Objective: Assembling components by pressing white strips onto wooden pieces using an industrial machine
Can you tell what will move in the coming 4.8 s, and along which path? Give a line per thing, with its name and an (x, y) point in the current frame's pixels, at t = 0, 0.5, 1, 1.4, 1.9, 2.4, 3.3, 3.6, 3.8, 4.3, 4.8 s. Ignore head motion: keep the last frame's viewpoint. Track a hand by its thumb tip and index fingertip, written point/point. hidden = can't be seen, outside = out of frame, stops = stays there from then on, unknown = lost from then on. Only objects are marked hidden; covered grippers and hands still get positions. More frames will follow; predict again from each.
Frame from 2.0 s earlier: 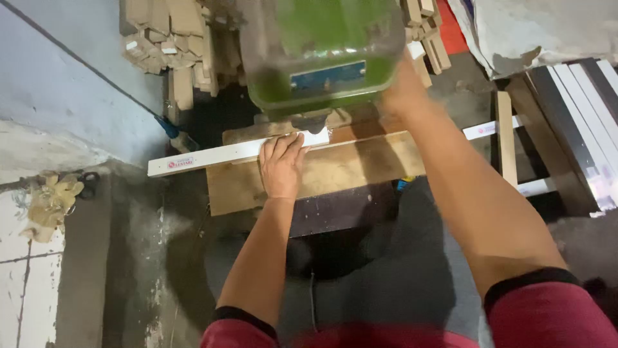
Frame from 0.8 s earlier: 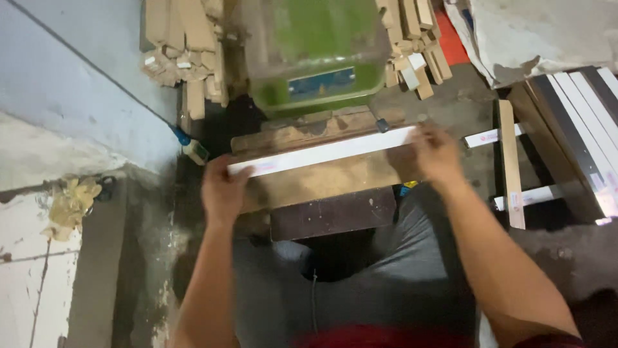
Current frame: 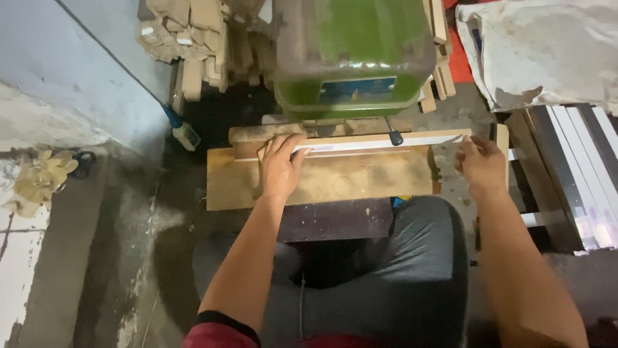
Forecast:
white-faced wooden strip: (365, 142) (365, 144) (368, 144) (366, 145) (333, 149) (265, 149) (267, 148) (266, 148) (267, 148) (267, 150) (327, 193)
machine feed lever with black knobs: (393, 133) (394, 135) (416, 127) (394, 136) (392, 132) (392, 132) (399, 135) (403, 124) (404, 131) (399, 129) (399, 129)
left hand: (308, 150)/(305, 137) (307, 151)/(305, 137) (304, 153)/(305, 139) (303, 153)/(305, 140) (261, 154)/(254, 148) (310, 156)/(305, 133) (320, 148)/(316, 137) (318, 148)/(314, 138) (317, 149)/(314, 139) (317, 150)/(315, 137) (259, 191)/(273, 182)
right hand: (464, 137)/(470, 140) (398, 142)/(397, 137) (390, 131)/(399, 132) (403, 136)/(395, 140) (424, 151)/(423, 140) (347, 153)/(353, 141) (420, 127)/(411, 143) (390, 123)/(400, 129) (390, 124)/(394, 127) (425, 150)/(406, 150) (431, 221)/(417, 214)

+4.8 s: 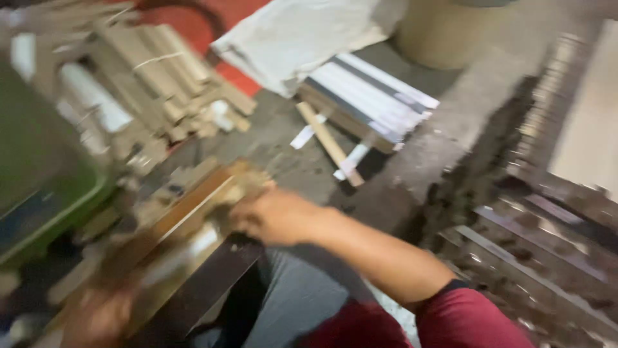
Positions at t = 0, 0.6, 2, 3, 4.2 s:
white-faced wooden strip: (174, 259) (249, 267) outside hidden hidden
tan wooden strip with sticker: (329, 144) (329, 144) (329, 144) (338, 138) (326, 159)
left hand: (127, 300)/(137, 282) (194, 295)/(260, 249) (568, 121)/(569, 119) (353, 164)/(351, 165) (311, 202)/(310, 192)
right hand: (241, 225)/(233, 226) (336, 299)/(346, 280) (580, 147)/(572, 141) (355, 179)/(366, 167) (347, 143)/(345, 149)

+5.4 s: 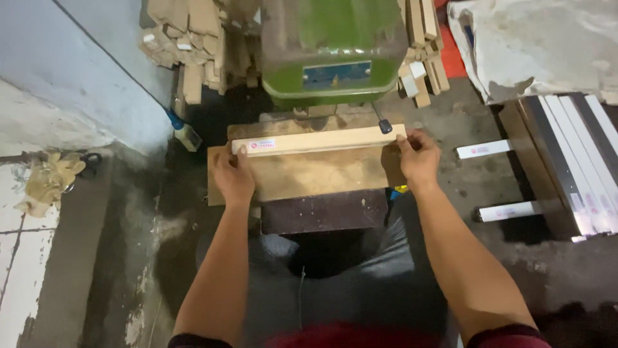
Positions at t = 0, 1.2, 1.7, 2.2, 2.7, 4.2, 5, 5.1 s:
tan wooden strip with sticker: (319, 141) (313, 142) (316, 141) (316, 142) (316, 140) (320, 139) (334, 139) (346, 139)
machine feed lever with black knobs: (382, 122) (374, 120) (397, 111) (385, 99) (392, 102) (392, 104) (386, 119) (386, 119)
left hand: (241, 149)/(232, 145) (308, 149)/(307, 142) (303, 149)/(306, 144) (303, 152)/(305, 141) (305, 148)/(302, 138) (303, 153)/(305, 141) (247, 154)/(243, 155) (260, 149)/(257, 151)
right hand: (401, 136)/(405, 135) (375, 124)/(373, 129) (382, 52)/(377, 56) (401, 95)/(406, 61) (396, 123)/(395, 98) (387, 103)/(388, 109) (424, 134)/(423, 133) (434, 131)/(433, 132)

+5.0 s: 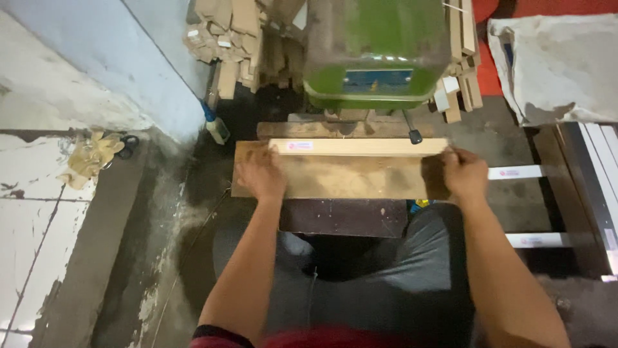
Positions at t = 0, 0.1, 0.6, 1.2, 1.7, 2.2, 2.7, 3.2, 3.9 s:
tan wooden strip with sticker: (358, 147) (370, 148) (383, 145) (378, 145) (377, 144) (381, 145) stops
machine feed lever with black knobs: (412, 131) (412, 131) (412, 131) (412, 131) (416, 130) (400, 136) (423, 117) (425, 117) (400, 132)
left hand: (272, 152)/(268, 153) (286, 149)/(282, 151) (298, 145)/(298, 145) (328, 156)/(322, 139) (327, 159)/(329, 144) (326, 161)/(330, 144) (329, 161)/(333, 144) stops
right hand: (451, 151)/(450, 150) (462, 149)/(461, 149) (472, 149)/(467, 156) (446, 129)/(440, 142) (403, 106)/(408, 122) (446, 42)/(446, 22) (430, 130)/(430, 117) (428, 131)/(431, 116) (444, 58)/(445, 50)

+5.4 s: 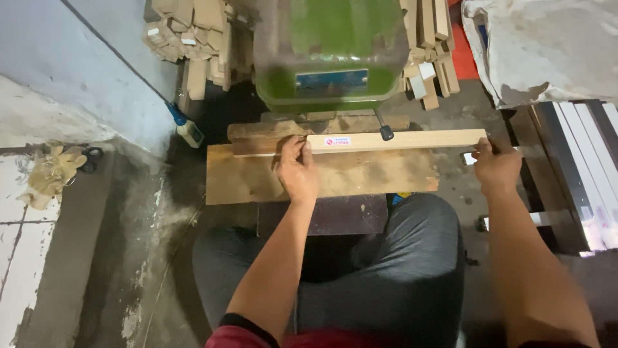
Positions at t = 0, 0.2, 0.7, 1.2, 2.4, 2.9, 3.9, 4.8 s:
tan wooden strip with sticker: (396, 140) (395, 137) (390, 138) (391, 138) (389, 143) (387, 145) (395, 142) (328, 148)
machine feed lever with black knobs: (384, 128) (384, 128) (384, 128) (394, 122) (395, 111) (393, 114) (391, 114) (385, 127)
left hand: (304, 144)/(297, 138) (303, 143)/(299, 137) (304, 146)/(301, 140) (306, 147)/(303, 142) (301, 147)/(302, 141) (302, 148)/(303, 142) (306, 148)/(307, 147) (242, 165)/(239, 161)
right hand: (485, 140)/(479, 142) (482, 138)/(479, 139) (440, 119)/(436, 122) (361, 101)/(369, 87) (394, 128)/(397, 108) (394, 130)/(397, 110) (386, 69)/(385, 73) (416, 152)/(417, 145)

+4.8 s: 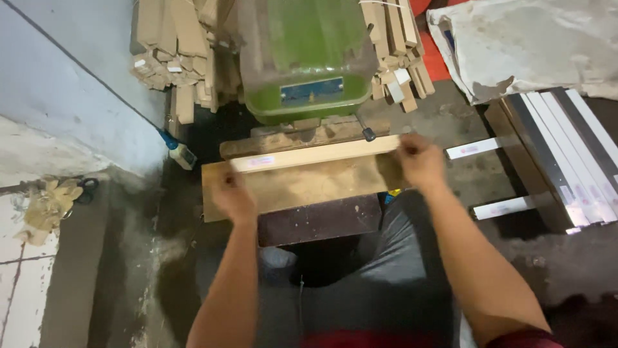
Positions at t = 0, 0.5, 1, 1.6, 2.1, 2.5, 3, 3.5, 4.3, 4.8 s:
tan wooden strip with sticker: (317, 155) (272, 157) stops
machine feed lever with black knobs: (366, 130) (366, 130) (366, 130) (360, 127) (360, 128) (372, 101) (368, 110) (368, 109) (370, 120) (369, 128)
left hand: (236, 180)/(233, 176) (193, 178)/(184, 173) (260, 157)/(254, 155) (297, 171)/(297, 151) (295, 170)/(296, 150) (296, 170)/(295, 148) (295, 170)/(297, 150) (295, 170)/(296, 150) (297, 171)/(299, 151) (205, 166)/(174, 165)
right hand: (399, 150)/(400, 144) (354, 153)/(352, 148) (372, 145)/(375, 143) (358, 121)/(366, 131) (356, 65)/(354, 56) (372, 110)/(375, 93) (372, 123)/(368, 105) (371, 113)/(367, 104) (372, 71)/(370, 78) (353, 152)/(354, 151)

